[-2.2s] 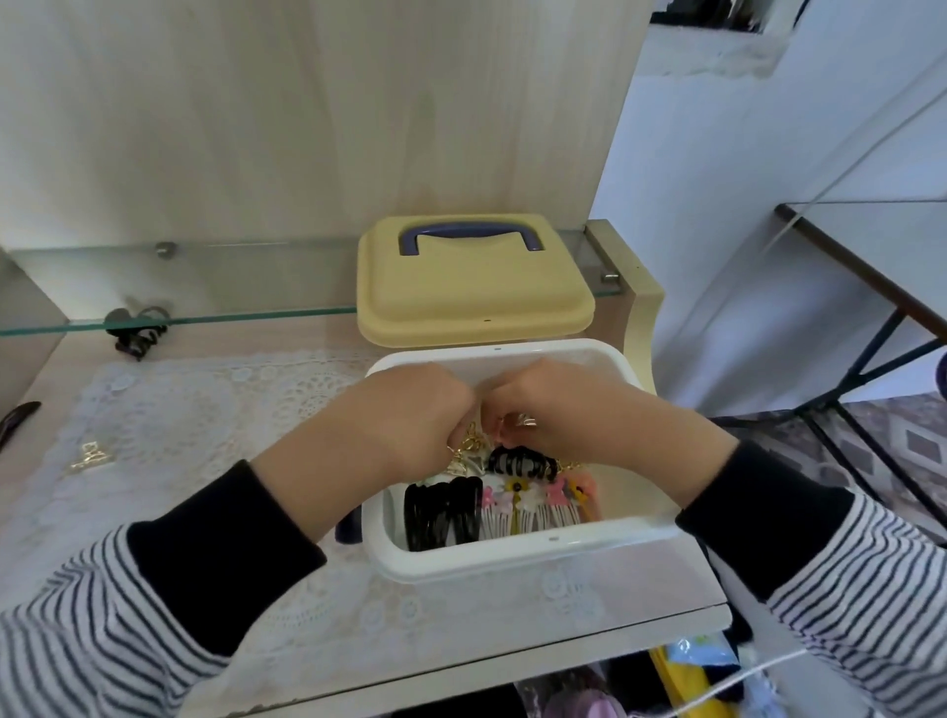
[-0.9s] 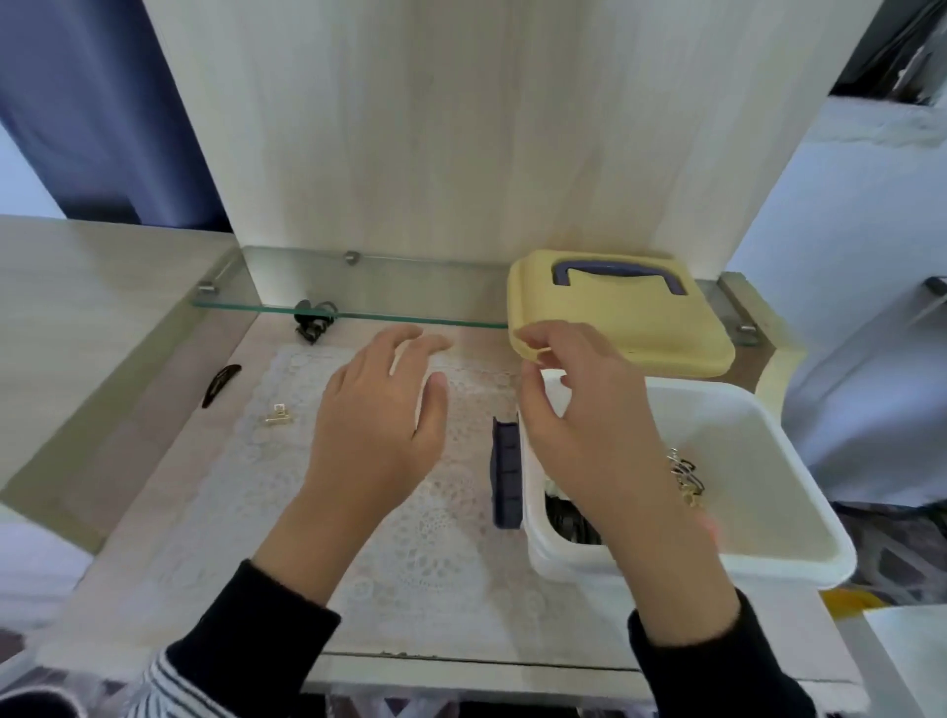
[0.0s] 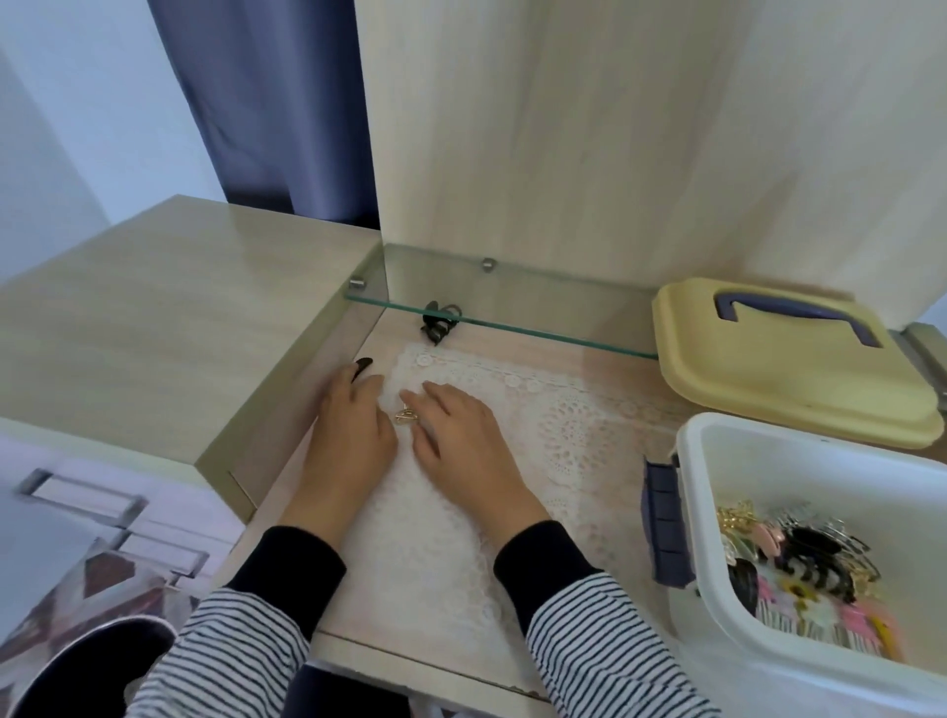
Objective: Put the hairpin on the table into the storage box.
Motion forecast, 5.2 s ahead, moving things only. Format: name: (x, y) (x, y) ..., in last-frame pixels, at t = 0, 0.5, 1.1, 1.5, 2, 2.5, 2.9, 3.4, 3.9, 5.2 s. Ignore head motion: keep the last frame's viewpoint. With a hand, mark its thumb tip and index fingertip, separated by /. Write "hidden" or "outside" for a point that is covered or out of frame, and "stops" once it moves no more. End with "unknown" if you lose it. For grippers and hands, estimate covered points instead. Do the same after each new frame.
black snap hair clip: (361, 367) (384, 398) (379, 396) (425, 371) (759, 500) (803, 551) hidden hidden hidden hidden
small gold claw clip: (405, 416) (424, 424) (416, 425) (470, 364) (813, 424) (851, 503) hidden hidden hidden hidden
left hand: (368, 410)/(373, 377) (373, 398)/(380, 385) (368, 406)/(381, 377) (422, 378)/(433, 356) (793, 468)/(802, 461) (802, 545)/(828, 552) (755, 546)/(765, 562) (739, 493)/(775, 513) (774, 476)/(779, 452) (437, 421)/(420, 374)
right hand: (419, 426)/(407, 391) (423, 424)/(422, 415) (430, 432)/(423, 426) (484, 372)/(471, 355) (808, 430)/(802, 420) (821, 495)/(805, 495) (809, 509)/(791, 515) (821, 514)/(781, 514) (830, 488)/(791, 458) (472, 433)/(496, 392)

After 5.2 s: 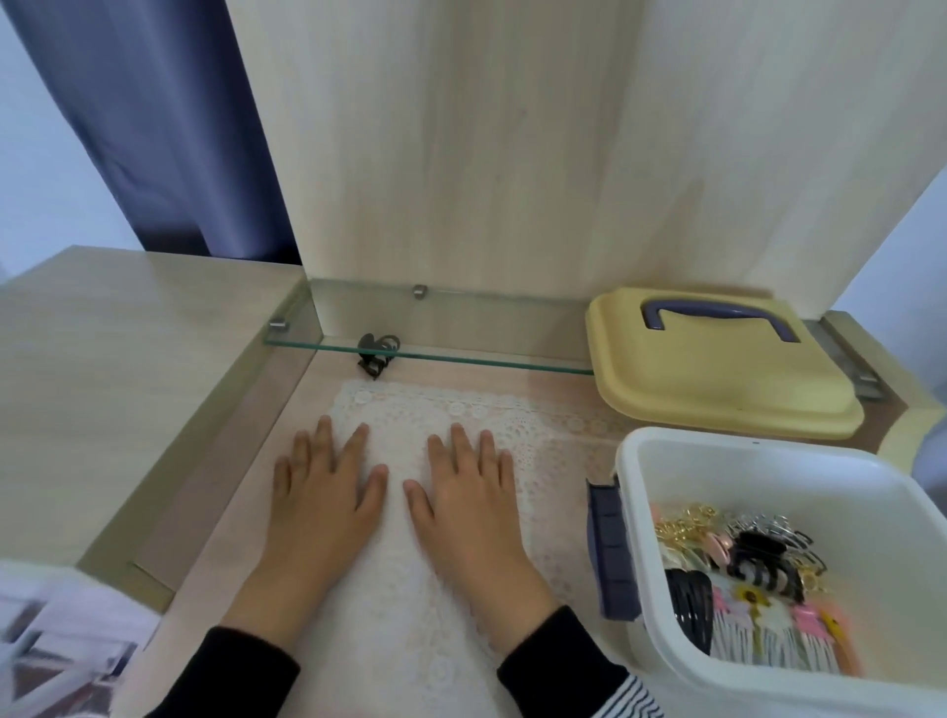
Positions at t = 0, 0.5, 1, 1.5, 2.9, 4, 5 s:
black claw clip: (377, 355) (377, 355) (387, 361) (395, 371) (491, 397) (683, 518) (643, 530)
left hand: (378, 463)/(357, 414) (403, 396)/(357, 362) (389, 361)/(380, 342) (396, 377)/(399, 353) (506, 401)/(497, 383) (716, 498)/(720, 506) (664, 475)/(716, 488)
right hand: (412, 474)/(437, 425) (420, 437)/(439, 401) (424, 441)/(445, 412) (431, 436)/(447, 410) (647, 418)/(625, 382) (885, 472)/(861, 436) (889, 477)/(860, 441)

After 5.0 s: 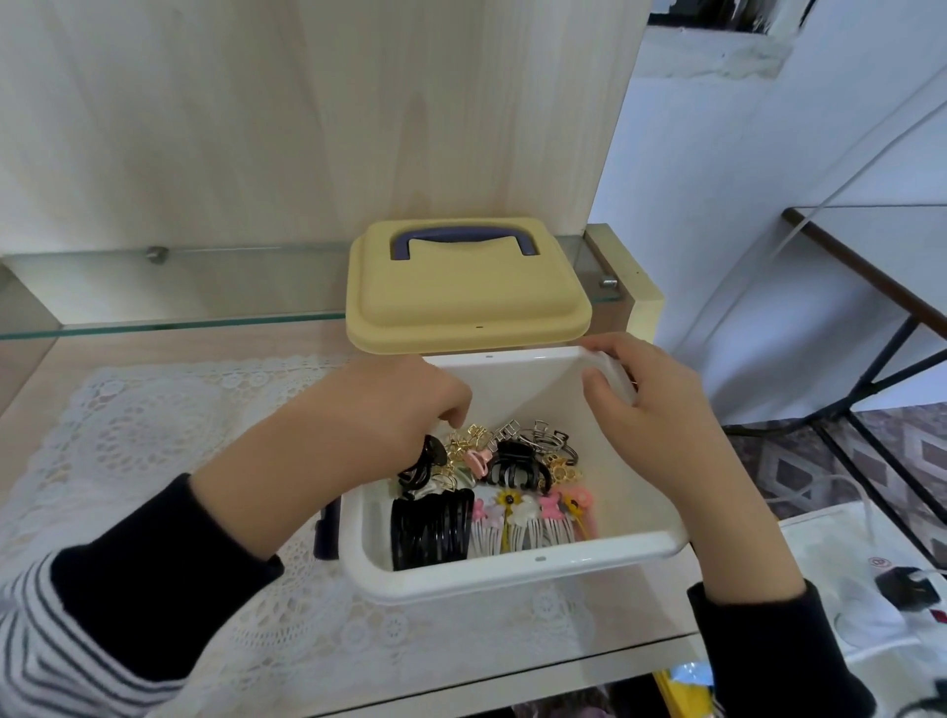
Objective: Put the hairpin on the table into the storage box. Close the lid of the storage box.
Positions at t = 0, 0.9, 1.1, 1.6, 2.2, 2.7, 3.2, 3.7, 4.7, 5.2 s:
black claw clip: (420, 463) (235, 474) stops
white storage box: (511, 474) (515, 464) (508, 467) (368, 480) (317, 477) (321, 474) (318, 499) stops
yellow lid with blue handle: (468, 283) (468, 283) (468, 283) (468, 283) (468, 283) (468, 283) (468, 283) (468, 283) (430, 252) (325, 320)
left hand: (410, 406)/(466, 408) (356, 397)/(377, 394) (345, 401)/(370, 399) (194, 416)/(226, 420) (119, 421)/(161, 436) (140, 402)/(184, 417) (249, 237)/(286, 242) (354, 222)/(360, 255) (285, 213)/(302, 222) (120, 295)/(162, 316)
right hand: (592, 366)/(575, 338) (626, 393)/(604, 350) (625, 398)/(599, 357) (481, 413)/(440, 376) (463, 404)/(443, 388) (465, 392)/(442, 395) (602, 288)/(591, 286) (564, 248)/(566, 257) (532, 205)/(554, 228) (473, 255)/(468, 290)

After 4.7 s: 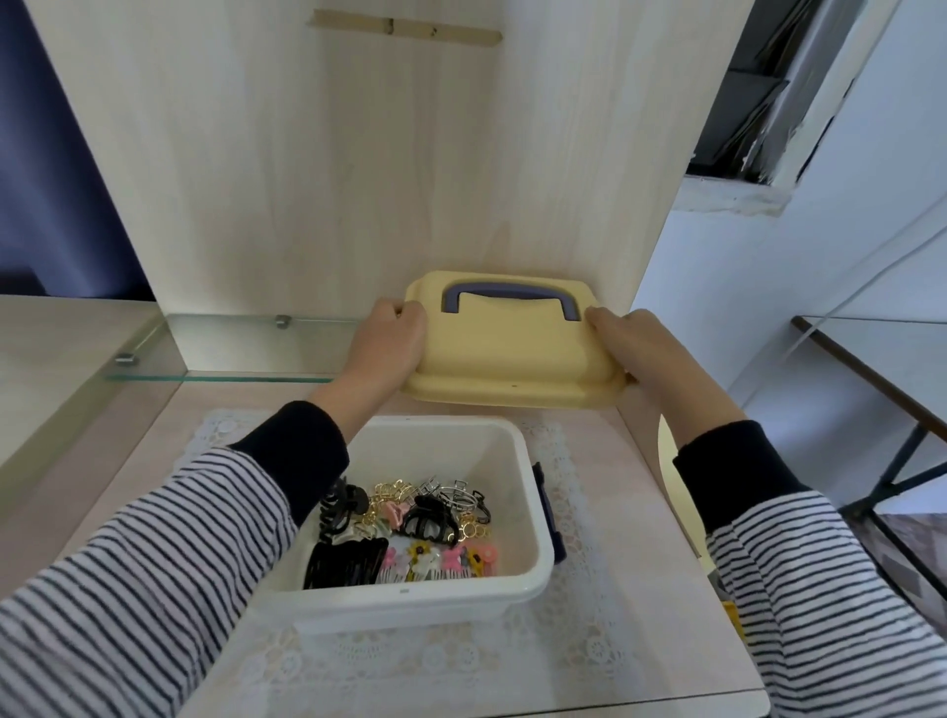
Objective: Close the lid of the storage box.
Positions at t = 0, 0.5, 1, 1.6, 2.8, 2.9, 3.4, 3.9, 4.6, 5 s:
white storage box: (414, 518) (414, 518) (414, 518) (414, 518) (414, 518) (414, 518) (414, 518) (414, 518) (414, 518) (408, 604)
yellow lid with blue handle: (511, 338) (439, 385) (404, 468) (409, 492) stops
left hand: (409, 303)/(416, 308) (300, 355)/(319, 373) (249, 436)/(279, 439) (261, 474)/(292, 461) (276, 473)/(278, 459) (282, 475)/(286, 481) (283, 479)/(279, 501) (327, 460)/(321, 440) (320, 451)/(284, 415) (273, 478)/(291, 435)
right hand: (595, 309)/(606, 326) (556, 346)/(549, 371) (531, 411)/(525, 428) (528, 442)/(528, 455) (530, 448)/(521, 496) (530, 447)/(522, 494) (526, 452)/(506, 491) (487, 457)/(496, 439) (496, 450)/(522, 425) (509, 478)/(502, 446)

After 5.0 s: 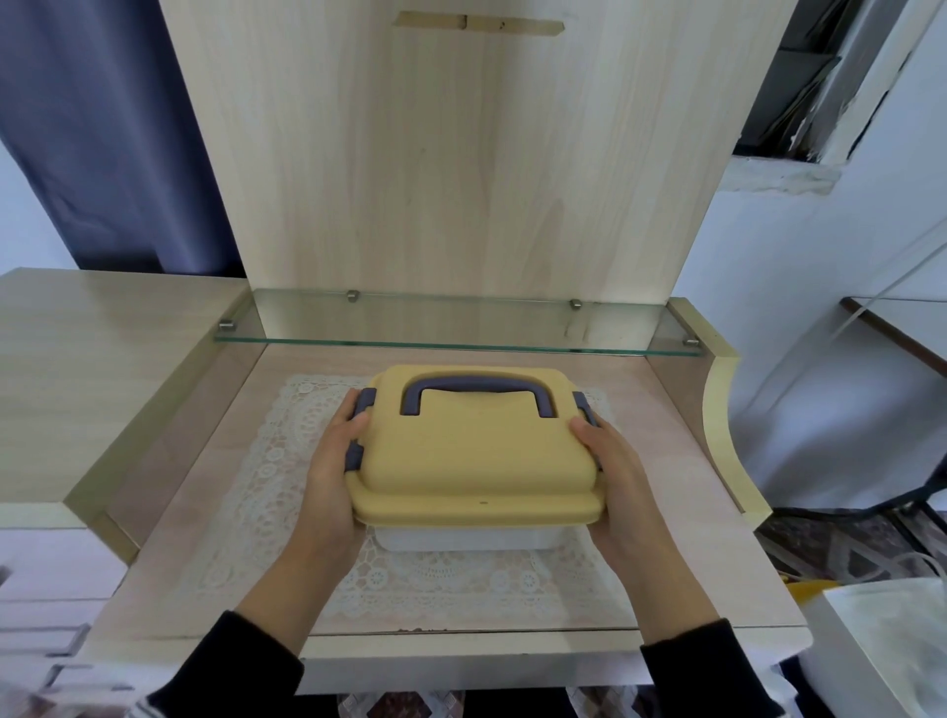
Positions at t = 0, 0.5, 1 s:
white storage box: (473, 537) (483, 487) (483, 477)
yellow lid with blue handle: (476, 443) (484, 408) (486, 401)
left hand: (368, 414)/(373, 386) (391, 381)/(415, 362) (398, 373)/(419, 351)
right hand: (569, 421)/(558, 401) (571, 386)/(569, 385) (573, 380)/(569, 380)

